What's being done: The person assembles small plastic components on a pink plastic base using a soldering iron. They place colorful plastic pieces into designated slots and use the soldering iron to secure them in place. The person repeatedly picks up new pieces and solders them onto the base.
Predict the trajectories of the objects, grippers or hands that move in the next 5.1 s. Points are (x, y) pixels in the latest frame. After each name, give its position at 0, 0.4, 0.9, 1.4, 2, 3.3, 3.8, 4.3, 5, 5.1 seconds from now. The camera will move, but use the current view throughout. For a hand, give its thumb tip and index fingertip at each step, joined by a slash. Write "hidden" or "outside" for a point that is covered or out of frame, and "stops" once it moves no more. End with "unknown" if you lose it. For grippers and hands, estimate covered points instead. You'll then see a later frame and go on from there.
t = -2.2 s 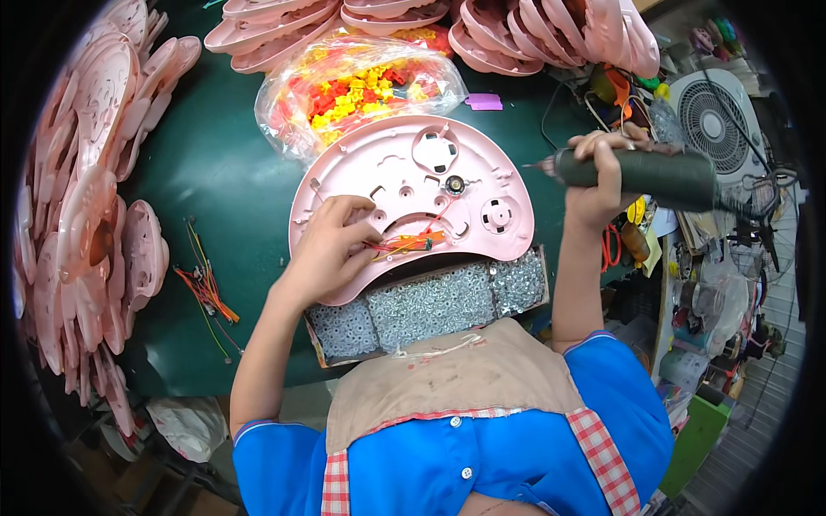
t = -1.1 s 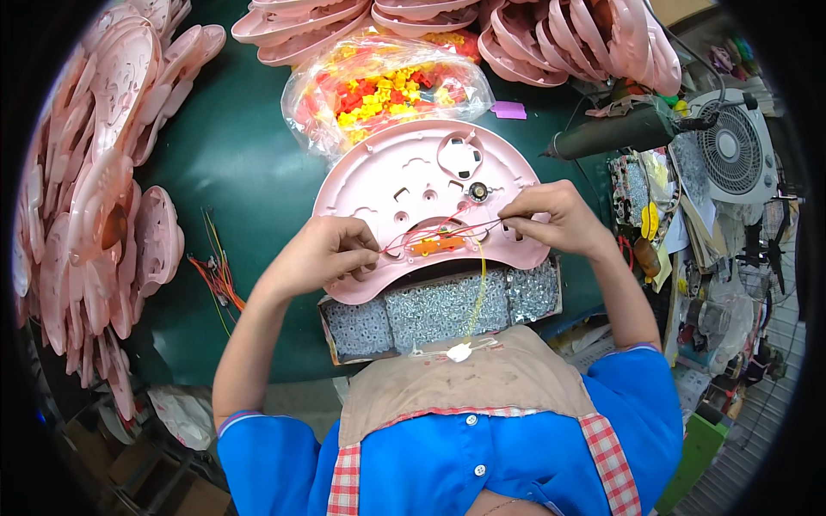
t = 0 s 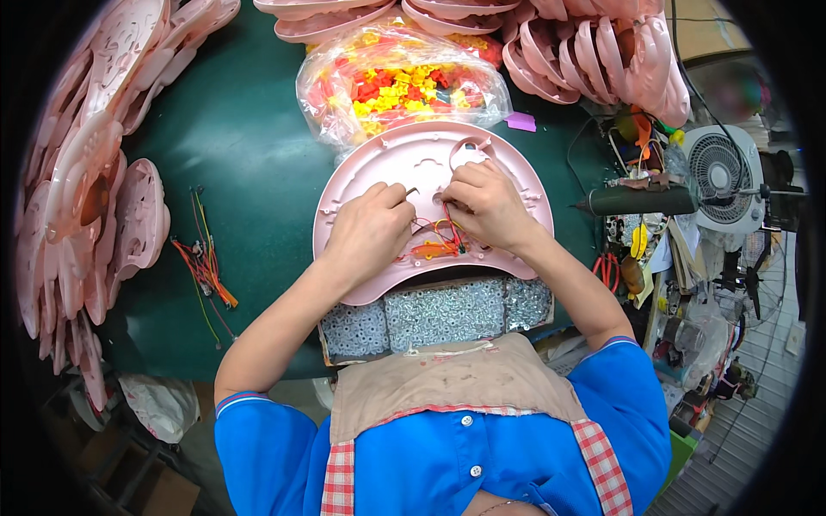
pink plastic base: (432, 196) (432, 196) (432, 196) (432, 195) (378, 162) (83, 232) stops
red star button: hidden hidden hidden hidden hidden hidden hidden (402, 222) (419, 249) (418, 252)
yellow star button: hidden hidden hidden hidden hidden hidden hidden (443, 206) (440, 247) (440, 247)
orange circuit board with wires: (436, 249) (437, 248) (437, 246) (442, 247) (391, 215) hidden hidden hidden hidden hidden
left hand: (405, 225)/(399, 223) (400, 225)/(403, 217) (389, 235)/(396, 224) (418, 219)/(430, 203) (179, 252)/(170, 211) (429, 273)/(441, 264) (439, 239)/(440, 217) (405, 229)/(416, 219) (408, 257)/(408, 247) (409, 252)/(408, 243)
right hand: (446, 209)/(448, 199) (462, 208)/(464, 200) (471, 217)/(477, 211) (475, 229)/(461, 210) (522, 156)/(517, 151) (424, 102)/(413, 77) (415, 110)/(405, 91) (450, 217)/(432, 197) (447, 288)/(443, 279) (450, 310)/(455, 305)

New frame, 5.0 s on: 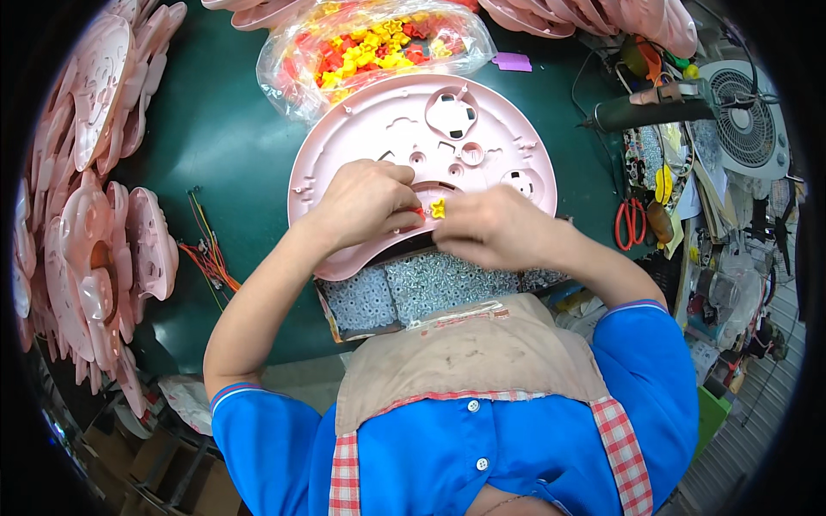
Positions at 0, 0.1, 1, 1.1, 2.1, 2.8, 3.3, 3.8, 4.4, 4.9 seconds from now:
dark green electric screwdriver: (652, 110) (652, 110) (652, 110) (652, 110) (652, 110) (652, 110) (662, 148) (609, 267) (570, 244) (597, 243)
orange circuit board with wires: hidden hidden hidden hidden hidden hidden hidden hidden (222, 279) (278, 254)
left hand: (409, 221)/(408, 211) (409, 216)/(407, 207) (416, 257)/(418, 247) (401, 222)/(400, 210) (410, 212)/(409, 204) (427, 260)/(424, 249) (448, 290)/(437, 282) (445, 275)/(436, 262) (227, 275)/(223, 285) (280, 272)/(268, 274)
right hand: (450, 251)/(445, 242) (458, 274)/(464, 268) (461, 277)/(461, 268) (458, 283)/(455, 273) (452, 216)/(454, 204) (440, 197)/(439, 179) (614, 141)/(640, 99) (535, 305)/(575, 244) (528, 241)/(558, 178) (549, 232)/(583, 176)

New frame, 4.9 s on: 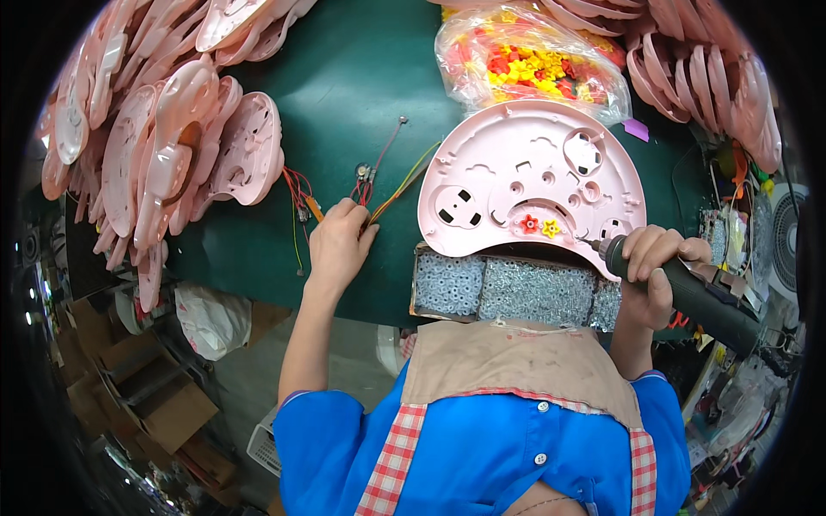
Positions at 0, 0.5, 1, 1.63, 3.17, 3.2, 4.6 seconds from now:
dark green electric screwdriver: (684, 292) (689, 301) (692, 303) (684, 312) (661, 294) (661, 292) (673, 282)
orange circuit board with wires: (379, 210) (407, 167) (335, 137) (527, 177) (546, 229) stops
left hand: (374, 227)/(362, 225) (395, 175)/(389, 172) (334, 151)/(341, 156) (497, 185)/(497, 172) (535, 234)/(537, 221) (536, 234)/(537, 221) (534, 231)/(542, 214)
right hand: (649, 275)/(686, 241) (658, 282)/(694, 251) (663, 280)/(698, 253) (639, 278)/(681, 260) (608, 261)/(648, 240) (606, 259)/(645, 238) (624, 258)/(658, 226)

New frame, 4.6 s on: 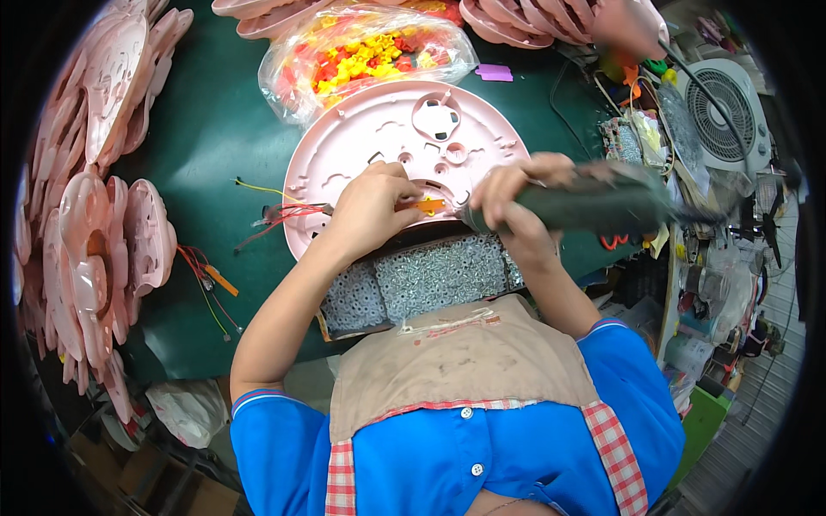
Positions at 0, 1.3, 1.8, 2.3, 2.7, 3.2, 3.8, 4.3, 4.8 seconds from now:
dark green electric screwdriver: (574, 206) (591, 245) (595, 239) (557, 222) (524, 210) (578, 225) (570, 233) (563, 224) (512, 203)
orange circuit board with wires: (423, 206) (417, 208) (417, 208) (416, 208) (408, 212) (414, 209) (414, 209) (414, 209) (400, 213)
left hand: (416, 216)/(418, 196) (435, 268)/(431, 258) (435, 261)/(433, 250) (388, 215)/(380, 214) (385, 200)/(378, 193) (417, 249)/(417, 236) (427, 264)/(422, 252) (420, 251)/(410, 236) (401, 246)/(386, 216)
right hand: (498, 206)/(526, 156) (527, 283)/(560, 213) (529, 267)/(564, 201) (454, 220)/(487, 169) (437, 211)/(465, 171) (521, 253)/(553, 179) (512, 264)/(541, 187) (493, 253)/(524, 168) (416, 215)/(441, 164)

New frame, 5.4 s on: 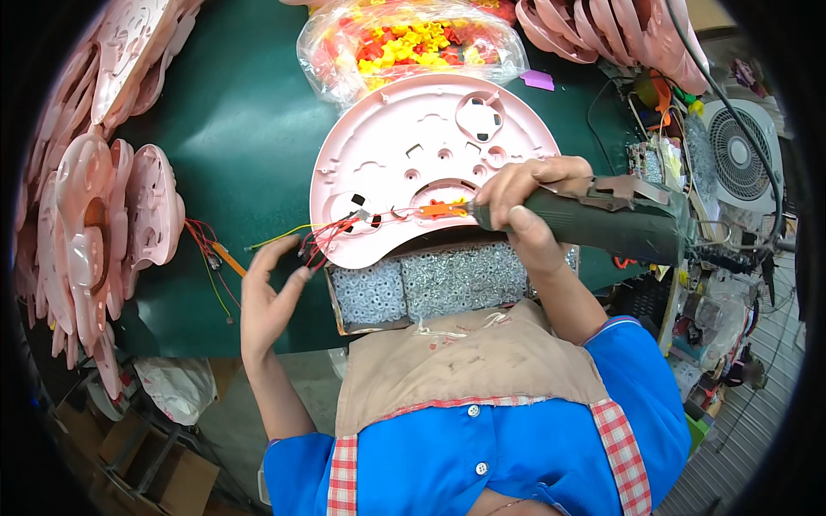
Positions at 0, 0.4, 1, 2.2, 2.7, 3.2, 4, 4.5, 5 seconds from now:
dark green electric screwdriver: (583, 219) (571, 215) (568, 212) (654, 292) (670, 275) (676, 277) (650, 199) (628, 187) (630, 179)
orange circuit board with wires: (444, 209) (449, 210) (451, 210) (444, 209) (483, 204) stops
left hand: (302, 267)/(295, 242) (293, 248)/(286, 247) (275, 242)/(275, 223) (480, 166)/(489, 149) (409, 175)/(430, 158) (500, 263)/(497, 247) (490, 201)/(494, 174) (489, 201)/(491, 166) (488, 200)/(491, 167)
right hand: (501, 212)/(540, 164) (486, 205)/(517, 165) (481, 204)/(510, 171) (588, 293)/(628, 253) (629, 298)/(660, 246) (645, 306)/(675, 251) (587, 165)/(619, 136) (560, 153)/(590, 129) (566, 147)/(596, 123)

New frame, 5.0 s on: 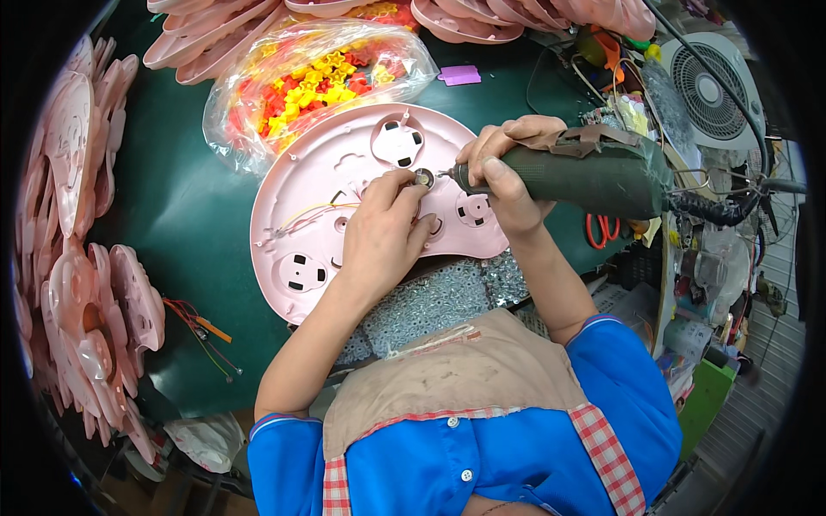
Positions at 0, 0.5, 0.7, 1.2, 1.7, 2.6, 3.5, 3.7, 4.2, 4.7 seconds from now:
dark green electric screwdriver: (568, 177) (540, 161) (563, 182) (564, 184) (624, 228) (559, 172) (635, 295) (651, 297) (649, 283) (559, 175)
left hand: (429, 223)/(423, 190) (428, 218)/(421, 189) (427, 220)/(420, 192) (427, 198)/(424, 178) (437, 214)/(425, 204) (427, 202)/(422, 184) (491, 283)/(496, 263) (489, 276)/(485, 262) (470, 258)/(463, 248) (419, 223)/(399, 186)
right hand: (483, 161)/(515, 121) (457, 162)/(478, 126) (483, 166)/(514, 127) (479, 171)/(509, 134) (573, 237)/(609, 173) (469, 161)/(494, 127) (575, 310)/(607, 264) (613, 326)/(641, 269) (617, 308)/(643, 241) (462, 165)/(490, 122)

